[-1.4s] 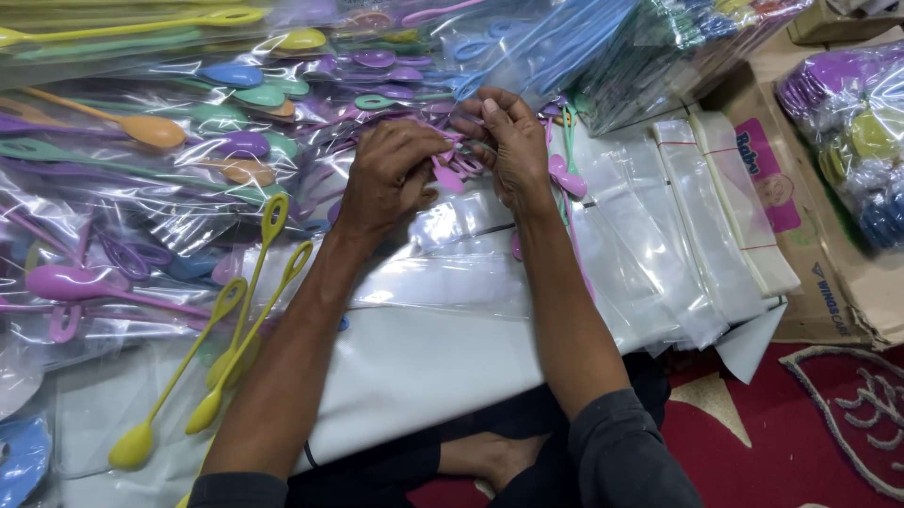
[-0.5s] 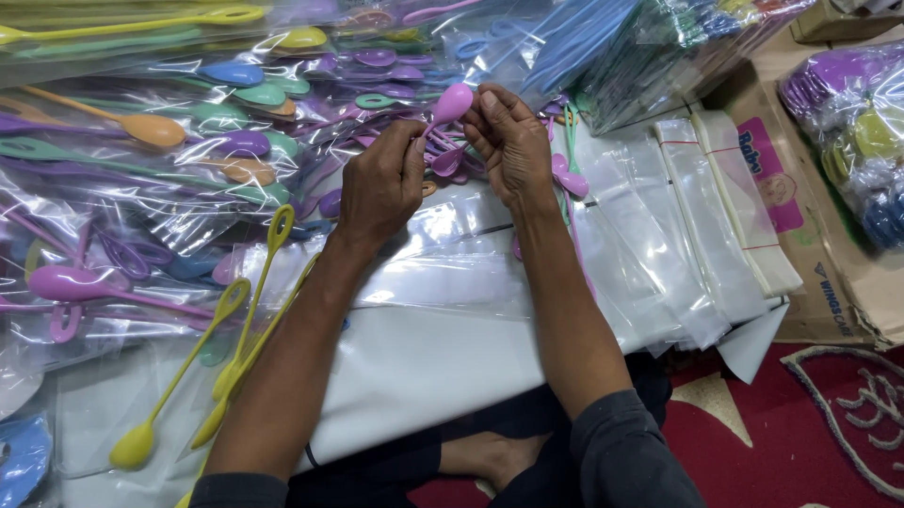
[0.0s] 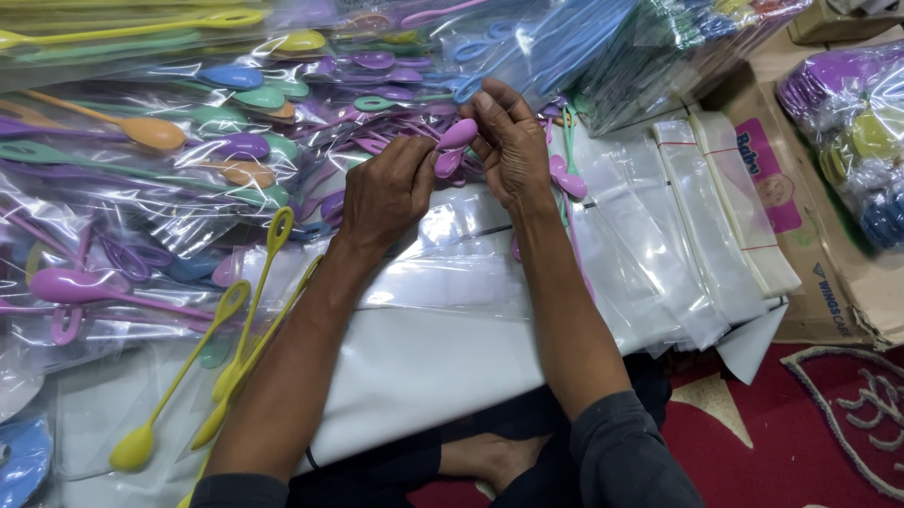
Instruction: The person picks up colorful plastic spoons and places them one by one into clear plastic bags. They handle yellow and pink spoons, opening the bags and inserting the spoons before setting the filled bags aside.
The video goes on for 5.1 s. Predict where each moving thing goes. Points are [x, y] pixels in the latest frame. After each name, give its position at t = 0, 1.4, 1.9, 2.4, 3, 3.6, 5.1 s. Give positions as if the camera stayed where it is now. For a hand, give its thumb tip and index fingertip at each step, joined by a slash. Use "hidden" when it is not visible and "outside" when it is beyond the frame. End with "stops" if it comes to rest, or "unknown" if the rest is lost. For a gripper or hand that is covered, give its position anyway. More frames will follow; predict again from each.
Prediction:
pink long-handled plastic spoon: [412, 159] [410, 160] [408, 157] [408, 157] [423, 134] [477, 105] [508, 94]
clear narrow plastic bag: [514, 59] [520, 56] [524, 53] [524, 46] [530, 54] [543, 67] [520, 90]
left hand: [431, 155]/[432, 146] [424, 151]/[428, 143] [418, 148]/[422, 136] [424, 146]/[427, 140] [419, 145]/[413, 134] [417, 141]/[416, 127] [410, 137]/[407, 123]
right hand: [486, 104]/[489, 86] [486, 100]/[480, 94] [483, 101]/[476, 95] [469, 103]/[468, 97] [490, 92]/[487, 85] [489, 97]/[491, 83] [486, 102]/[479, 90]

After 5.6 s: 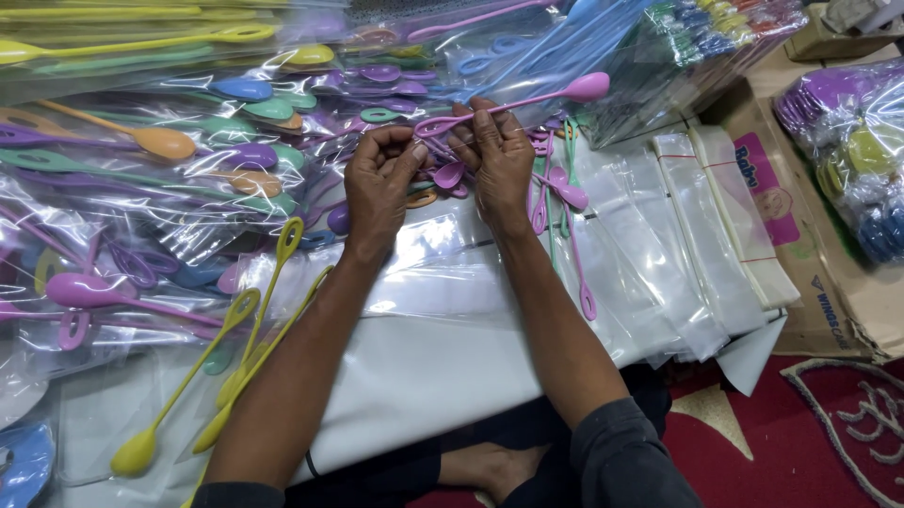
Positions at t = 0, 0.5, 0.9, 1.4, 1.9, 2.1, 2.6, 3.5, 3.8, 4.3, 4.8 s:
pink long-handled plastic spoon: [513, 106] [510, 108] [509, 107] [525, 106] [513, 110] [515, 106] [510, 90] [457, 84] [471, 73] [429, 64] [379, 59]
clear narrow plastic bag: [518, 103] [514, 104] [514, 104] [526, 105] [516, 109] [518, 106] [515, 91] [467, 83] [476, 73] [432, 64] [383, 58]
left hand: [422, 146]/[410, 130] [415, 144]/[400, 129] [414, 143]/[406, 128] [419, 148]/[416, 137] [412, 146]/[410, 132] [413, 144]/[413, 130] [413, 139]/[405, 123] [424, 147]/[405, 122] [417, 154]/[409, 129] [443, 160]/[433, 157] [411, 141]/[409, 145]
right hand: [483, 112]/[480, 101] [478, 113]/[476, 102] [474, 114]/[473, 103] [441, 131]/[438, 134] [518, 104]/[497, 102] [462, 120]/[465, 107] [459, 118]/[453, 104] [433, 142]/[425, 142] [454, 126]/[440, 133] [447, 127]/[433, 117] [424, 156]/[416, 140]

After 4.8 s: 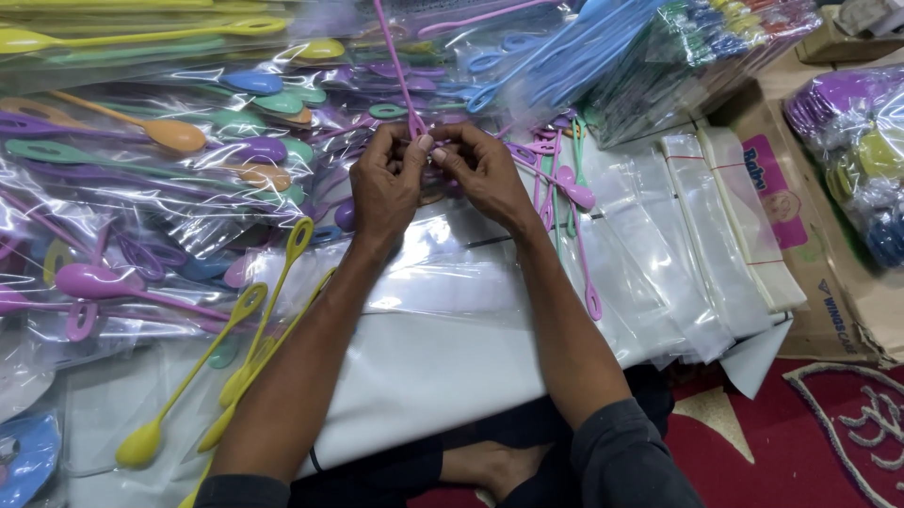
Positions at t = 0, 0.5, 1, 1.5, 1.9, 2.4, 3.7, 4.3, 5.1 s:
pink long-handled plastic spoon: [394, 54] [580, 20] [569, 35] [557, 63] [557, 63] [557, 63] [557, 63] [557, 63] [550, 75]
clear narrow plastic bag: [398, 54] [573, 30] [566, 40] [559, 65] [559, 65] [559, 65] [559, 65] [559, 65] [547, 74]
clear narrow plastic bag: hidden hidden hidden [443, 236] [440, 228] [442, 219] [448, 190] [439, 175] [439, 174]
left hand: [423, 137]/[421, 141] [441, 146]/[432, 126] [472, 195]/[463, 156] [440, 166]/[438, 157] [436, 160]/[437, 153] [434, 156]/[434, 152] [451, 157]/[441, 147] [399, 122]/[405, 113] [386, 121]/[397, 105]
right hand: [435, 153]/[428, 136] [517, 107]/[522, 82] [503, 108]/[504, 90] [433, 288]/[440, 248] [452, 236]/[451, 227] [444, 230]/[437, 196] [460, 134]/[501, 72] [467, 174]/[452, 153] [475, 167]/[469, 162]

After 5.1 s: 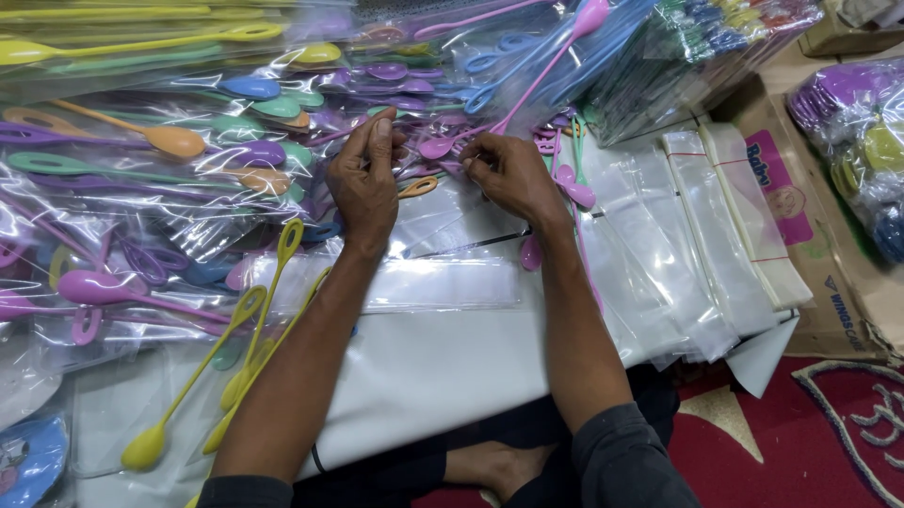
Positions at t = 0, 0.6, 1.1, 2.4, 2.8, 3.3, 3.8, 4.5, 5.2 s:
pink long-handled plastic spoon: [542, 75] [525, 123] [526, 131] stops
clear narrow plastic bag: [540, 73] [531, 105] [529, 121] stops
clear narrow plastic bag: [435, 176] [468, 193] [449, 180] [444, 168] [457, 161] [437, 170] [452, 160] [453, 156] [452, 149]
left hand: [380, 124]/[391, 109] [477, 195]/[475, 188] [439, 158]/[446, 171] [434, 143]/[417, 118] [444, 160]/[446, 139] [397, 133]/[408, 133] [420, 141]/[425, 135] [441, 157]/[446, 159] [442, 155]/[443, 162]
right hand: [472, 169]/[466, 163] [530, 108]/[525, 109] [454, 142]/[450, 121] [451, 156]/[434, 149] [493, 138]/[485, 81] [433, 190]/[423, 187] [480, 119]/[472, 105] [447, 142]/[445, 134] [458, 128]/[453, 134]

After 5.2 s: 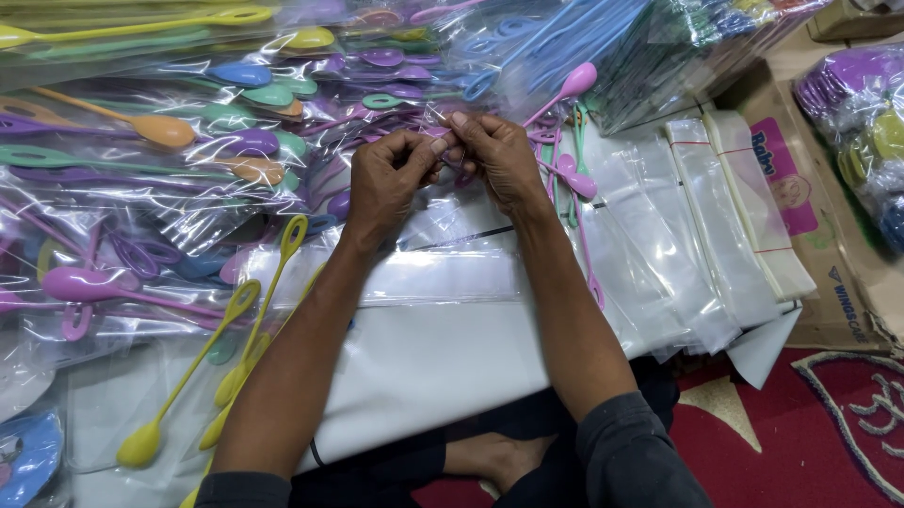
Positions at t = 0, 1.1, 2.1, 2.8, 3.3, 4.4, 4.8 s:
pink long-handled plastic spoon: [527, 124] [525, 142] [522, 162] stops
clear narrow plastic bag: [530, 116] [528, 140] [532, 150] stops
clear narrow plastic bag: [449, 138] [487, 88] [518, 80] [521, 65] [518, 62] [539, 64] [541, 68]
left hand: [439, 144]/[440, 152] [418, 144]/[430, 117] [417, 135]/[416, 131] [430, 161]/[440, 126] [422, 143]/[417, 127] [434, 141]/[432, 128] [426, 140]/[428, 124]
right hand: [455, 117]/[450, 123] [518, 113]/[554, 47] [483, 103]/[484, 97] [488, 107]/[490, 90] [487, 105]/[483, 93] [501, 104]/[498, 84] [505, 96]/[500, 81]

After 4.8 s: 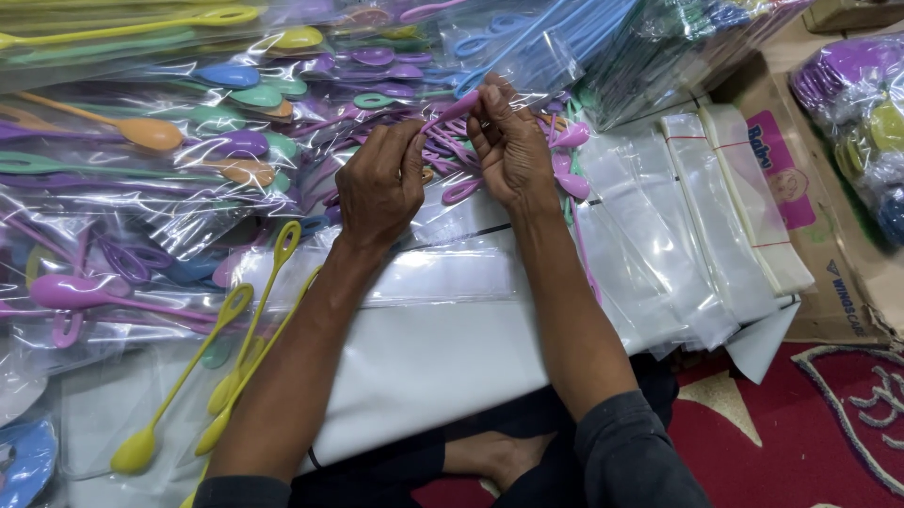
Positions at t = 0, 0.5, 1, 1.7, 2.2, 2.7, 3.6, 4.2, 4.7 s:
pink long-handled plastic spoon: [415, 137] [413, 145] [411, 146] [412, 146] [411, 144] [409, 145] [406, 143] [399, 140] [432, 106]
clear narrow plastic bag: [534, 65] [535, 63] [531, 61] [538, 60] [536, 60] [533, 59] [526, 55] [502, 69] [502, 58]
left hand: [419, 139]/[421, 123] [417, 142]/[421, 132] [419, 142]/[420, 131] [416, 142]/[421, 133] [415, 142]/[417, 132] [414, 144]/[418, 131] [409, 141]/[415, 125] [403, 141]/[399, 116] [404, 137]/[408, 119]
right hand: [498, 94]/[494, 79] [497, 96]/[492, 86] [493, 98]/[488, 87] [503, 93]/[493, 94] [502, 93]/[492, 90] [503, 94]/[493, 88] [480, 96]/[479, 84] [431, 118]/[429, 102] [430, 114]/[432, 87]

